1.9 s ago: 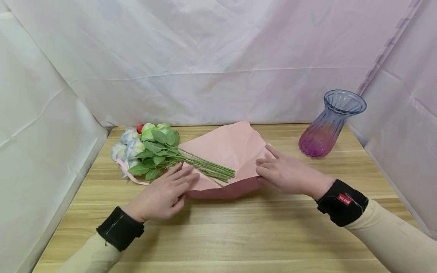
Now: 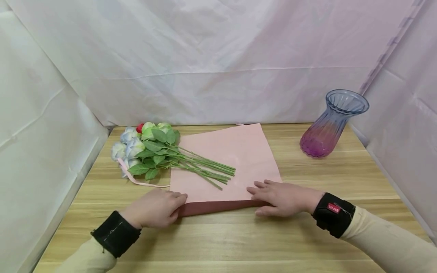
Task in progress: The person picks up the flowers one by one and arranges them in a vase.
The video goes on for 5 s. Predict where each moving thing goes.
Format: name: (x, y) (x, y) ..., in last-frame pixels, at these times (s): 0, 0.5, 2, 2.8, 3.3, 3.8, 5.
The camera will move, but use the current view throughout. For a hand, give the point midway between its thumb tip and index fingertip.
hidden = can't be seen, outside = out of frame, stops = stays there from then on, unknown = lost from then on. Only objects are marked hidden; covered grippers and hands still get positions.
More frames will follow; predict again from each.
thin pink ribbon: (134, 181) (134, 181) (132, 184) (130, 189) stops
left hand: (179, 208) (170, 205) (172, 198) (155, 200) (155, 198) (163, 195) (186, 207)

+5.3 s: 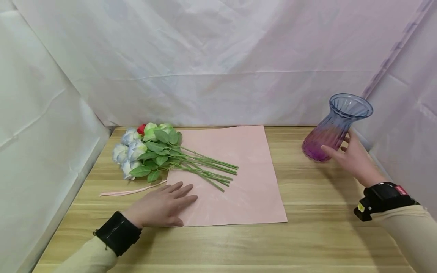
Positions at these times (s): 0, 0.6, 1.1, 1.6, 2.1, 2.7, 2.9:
blue and purple glass vase: (334, 128) (331, 128) (312, 130) (299, 133) (293, 135) stops
right hand: (335, 133) (329, 132) (311, 136) (299, 139) (294, 141) stops

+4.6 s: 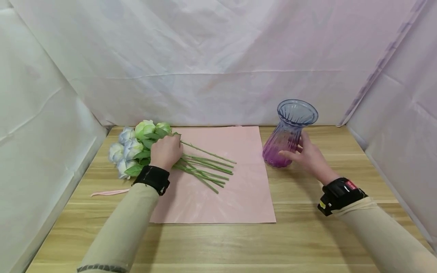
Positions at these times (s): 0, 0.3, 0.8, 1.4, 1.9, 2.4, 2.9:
pale green rose: (178, 141) (177, 144) (177, 137) (182, 126) (181, 117) (178, 109) (176, 106)
left hand: (177, 142) (181, 137) (182, 129) (185, 123) (181, 117) (180, 111) (180, 109)

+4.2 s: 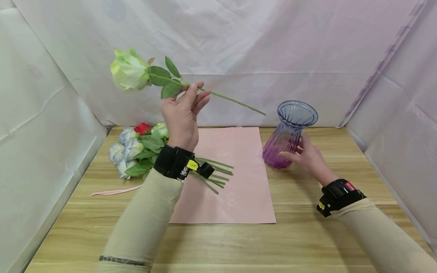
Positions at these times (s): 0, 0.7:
pale green rose: (189, 86) (194, 72)
left hand: (191, 85) (197, 72)

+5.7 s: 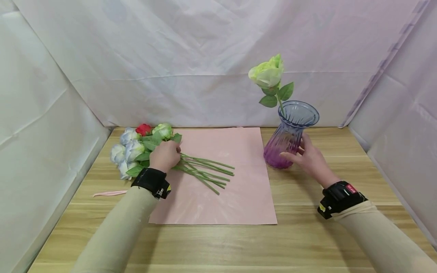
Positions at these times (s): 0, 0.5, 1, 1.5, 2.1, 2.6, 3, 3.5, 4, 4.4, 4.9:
pale blue rose: (171, 155) (170, 156) (170, 152) (171, 143) (170, 135) (169, 128) (172, 120) (174, 116) (178, 110) (178, 101) (187, 91)
left hand: (177, 153) (174, 158) (176, 151) (177, 142) (176, 133) (173, 128) (174, 123) (178, 117) (180, 111) (182, 103) (194, 93)

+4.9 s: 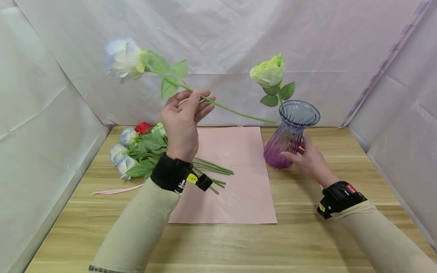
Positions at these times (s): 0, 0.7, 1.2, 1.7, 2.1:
pale blue rose: (189, 89) (197, 84) (208, 81) (227, 80) (238, 82)
left hand: (195, 92) (205, 89) (215, 86) (238, 83) (247, 85)

